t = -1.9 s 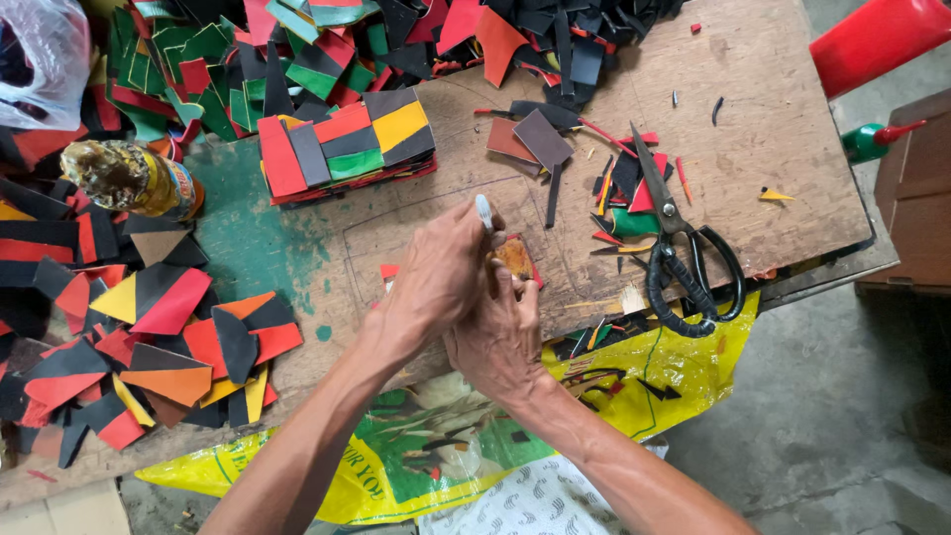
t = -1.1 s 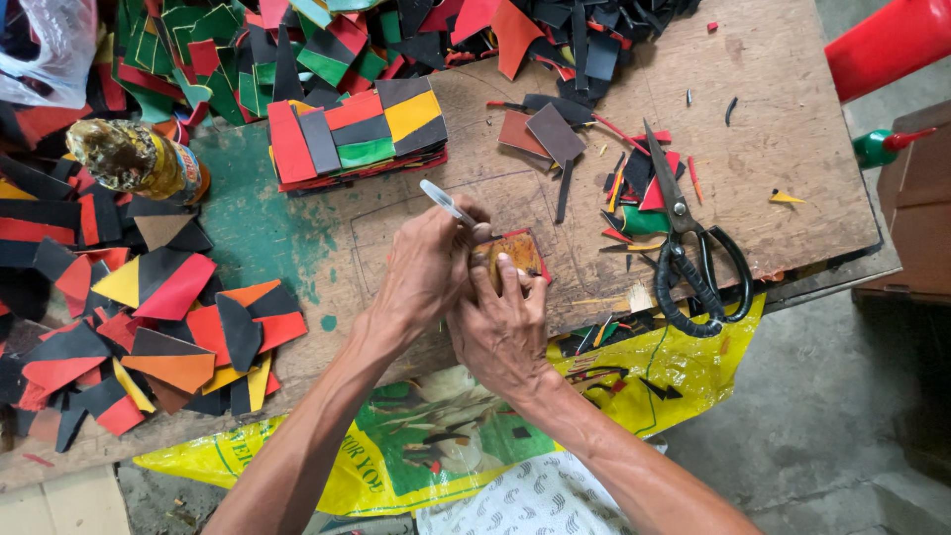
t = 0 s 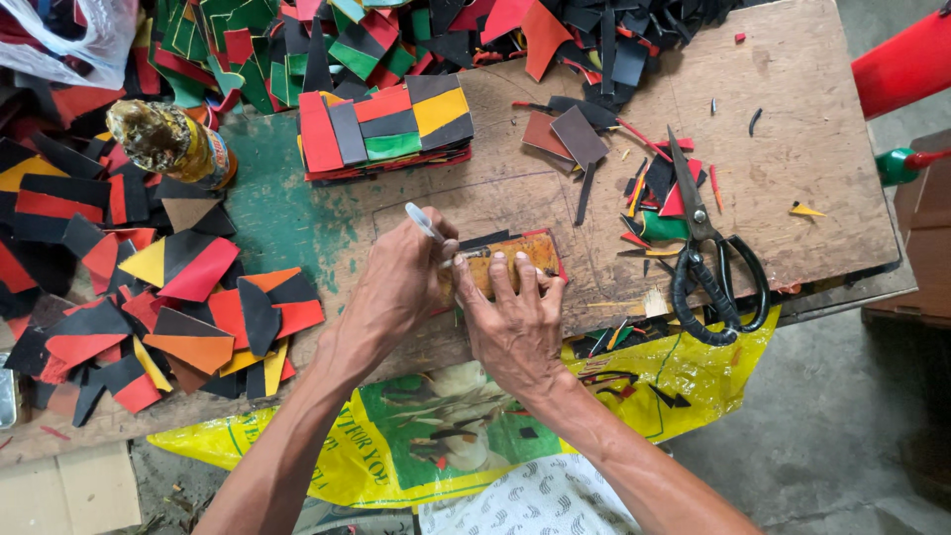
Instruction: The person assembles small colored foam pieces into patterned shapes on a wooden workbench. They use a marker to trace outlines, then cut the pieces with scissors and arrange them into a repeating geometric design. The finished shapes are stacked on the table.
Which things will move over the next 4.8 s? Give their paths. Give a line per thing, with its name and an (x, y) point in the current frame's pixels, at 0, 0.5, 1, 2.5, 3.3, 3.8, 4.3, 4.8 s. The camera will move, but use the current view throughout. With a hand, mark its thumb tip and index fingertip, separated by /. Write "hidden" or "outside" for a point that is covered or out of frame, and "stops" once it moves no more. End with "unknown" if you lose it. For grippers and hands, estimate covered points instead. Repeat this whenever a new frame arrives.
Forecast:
clear ballpoint pen: (426, 227) (427, 227) (476, 206) (376, 246) (433, 234) (347, 293) (385, 296) (390, 292)
left hand: (450, 255)/(446, 238) (440, 250)/(444, 236) (467, 239)/(472, 224) (401, 257)/(401, 249) (452, 253)/(446, 236) (387, 281)/(389, 274) (395, 292)/(401, 269) (395, 293)/(404, 275)
right hand: (471, 302)/(460, 261) (470, 300)/(462, 264) (467, 302)/(459, 268) (480, 305)/(446, 263) (477, 305)/(452, 260) (466, 304)/(443, 263) (467, 304)/(436, 264) (468, 304)/(435, 263)

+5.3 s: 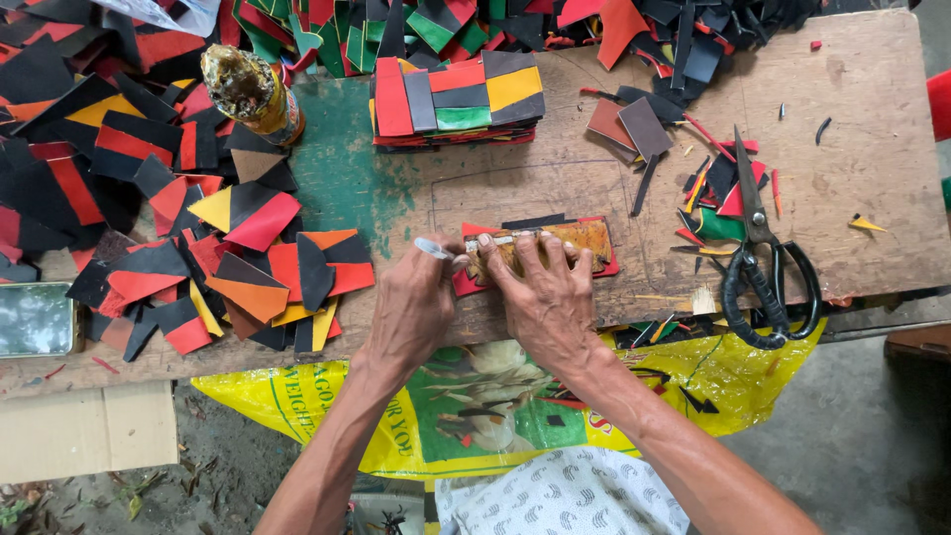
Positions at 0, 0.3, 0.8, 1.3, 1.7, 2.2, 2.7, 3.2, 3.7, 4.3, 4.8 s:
clear ballpoint pen: (438, 251) (445, 244) (466, 247) (460, 250) (464, 263) (499, 261) (471, 257) (507, 253) (568, 249) (546, 250) (566, 238)
left hand: (449, 265)/(458, 247) (452, 260)/(459, 245) (469, 273)/(475, 251) (462, 279)/(478, 251) (469, 288)/(481, 255) (495, 282)/(491, 263) (481, 279)/(491, 259) (508, 276)/(512, 260) (556, 272)/(557, 259) (527, 279)/(544, 244) (557, 267)/(560, 253)
right hand: (508, 283)/(484, 238) (508, 282)/(484, 237) (506, 284)/(483, 239) (506, 284)/(483, 239) (503, 283)/(482, 241) (513, 276)/(508, 246) (525, 271)/(506, 242) (546, 267)/(521, 224) (579, 265)/(530, 215) (601, 262)/(534, 211) (613, 266)/(539, 205)

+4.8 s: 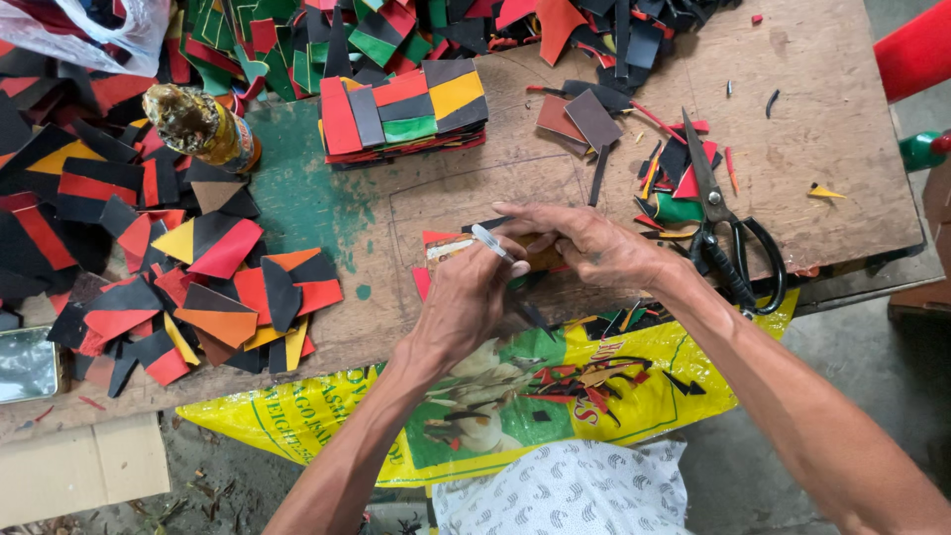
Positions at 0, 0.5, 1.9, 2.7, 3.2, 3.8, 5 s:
clear ballpoint pen: (495, 247) (545, 257) (296, 317) (260, 375) stops
worn yellow-brown rectangular template: (502, 250) (502, 250) (474, 264) (642, 201) stops
black-handled scissors: (716, 210) (716, 210) (716, 210) (722, 209) (771, 214) (531, 369) (546, 385)
red and tan striped piece: (431, 265) (431, 265) (431, 265) (431, 265) (443, 259) (443, 256) (510, 327)
left hand: (518, 269)/(519, 255) (542, 271)/(546, 256) (358, 291)/(341, 306) (410, 259)/(400, 237) (444, 253)/(432, 219) (440, 244)/(444, 218) (511, 321)/(505, 293)
right hand: (577, 262)/(496, 209) (557, 263)/(496, 207) (507, 268)/(496, 225) (729, 278)/(750, 248) (773, 287)/(772, 249) (564, 448)/(533, 411) (516, 420)/(537, 403)

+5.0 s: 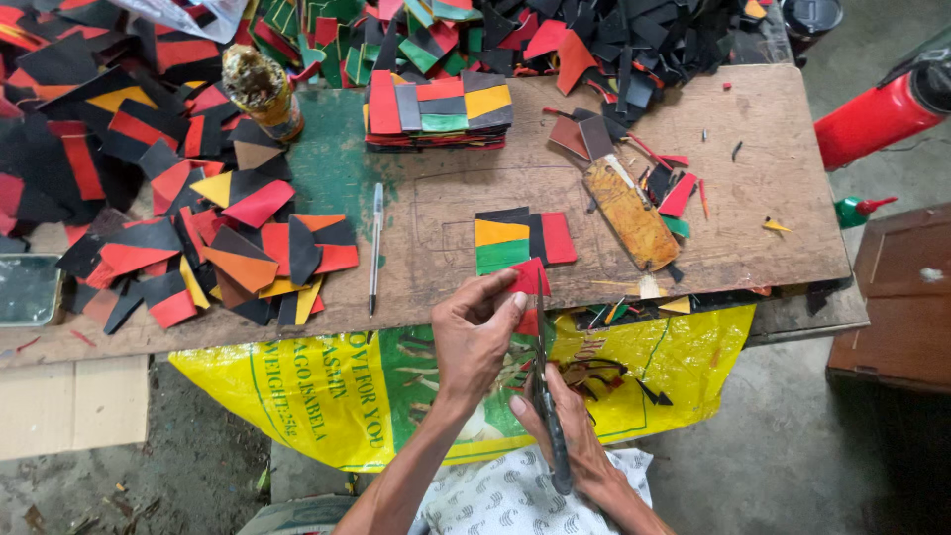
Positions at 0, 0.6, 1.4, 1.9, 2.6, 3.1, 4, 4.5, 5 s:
black-handled scissors: (541, 372) (564, 368) (592, 373) (560, 368) (594, 367) (585, 408) (564, 383) (548, 371) (549, 368)
red and tan striped piece: (523, 294) (559, 301) (549, 297) (534, 291) (442, 257) (429, 242) stops
black, yellow and green striped piece: (502, 242) (502, 242) (502, 242) (502, 242) (502, 242) (513, 231) (505, 265) (505, 282) (506, 288)
left hand: (521, 297)/(516, 273) (551, 312)/(547, 286) (550, 306)/(542, 274) (543, 297)/(533, 274) (430, 250)/(442, 231) (494, 246)/(494, 187) (515, 285)/(507, 254) (523, 295)/(508, 260) (526, 298)/(511, 264)
right hand: (512, 402)/(531, 391) (536, 393)/(551, 390) (554, 411)/(565, 419) (532, 401)/(549, 402) (569, 397)/(582, 419) (585, 456)/(611, 447) (539, 432)/(548, 409) (511, 401)/(532, 374) (532, 394)/(543, 398)

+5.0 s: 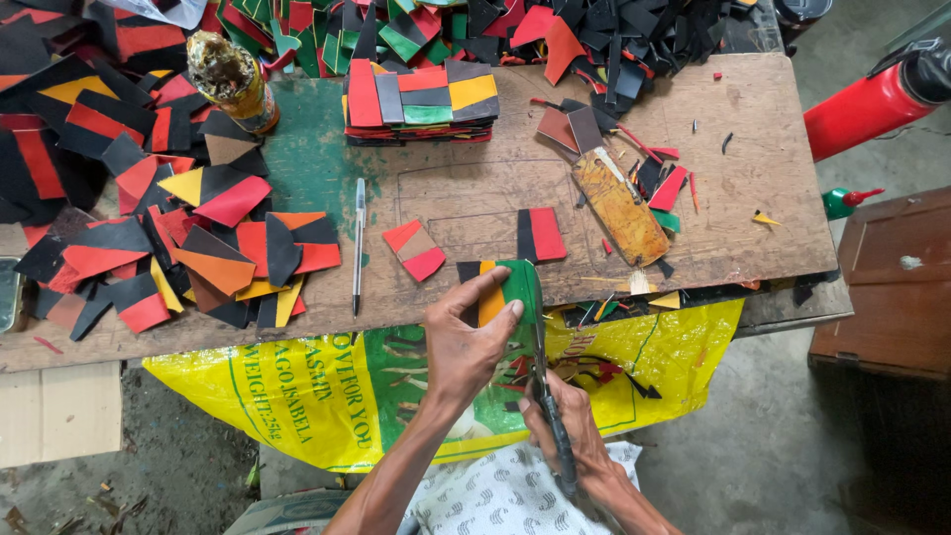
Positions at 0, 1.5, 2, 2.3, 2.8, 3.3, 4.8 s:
black-handled scissors: (541, 374) (605, 373) (583, 383) (567, 361) (569, 355) (579, 362) (583, 353)
black, yellow and green striped piece: (498, 297) (456, 237) stops
red and black striped piece: (541, 235) (558, 238) (530, 252) (535, 268) (542, 276) (533, 273) (534, 263)
left hand: (517, 305)/(502, 270) (543, 249)/(549, 216) (534, 263)/(520, 235) (543, 278)/(527, 249) (551, 284)/(535, 256) (539, 283)/(531, 264) (539, 277)/(536, 260)
right hand: (523, 400)/(534, 404) (561, 403)/(571, 418) (535, 426)/(543, 402) (516, 398)/(536, 374) (529, 383)/(541, 381) (533, 399)/(547, 406) (556, 377)/(565, 397)

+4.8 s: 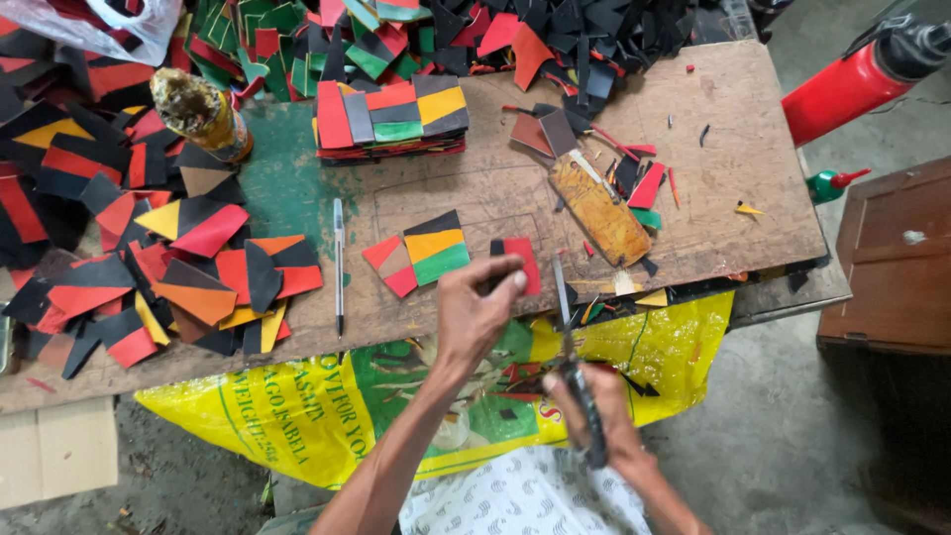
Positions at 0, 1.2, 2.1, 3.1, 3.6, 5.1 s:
black-handled scissors: (569, 357) (561, 163) stops
red and tan striped piece: (392, 266) (338, 234) (359, 123) (382, 107) (394, 99) (348, 113)
black, yellow and green striped piece: (437, 248) (446, 242) (415, 119) (405, 111) (417, 121) (400, 112)
red and black striped piece: (516, 267) (479, 212) (479, 212) (480, 207) (467, 88) (441, 87)
left hand: (524, 280)/(521, 263) (311, 220)/(302, 196) (336, 95)/(336, 84) (404, 153)/(398, 109) (409, 159)/(409, 114) (351, 145)/(336, 102)
right hand: (551, 379)/(561, 398) (470, 236)/(466, 190) (425, 80)/(423, 73) (504, 232)/(493, 183) (479, 82)/(480, 70) (452, 148)/(439, 86)

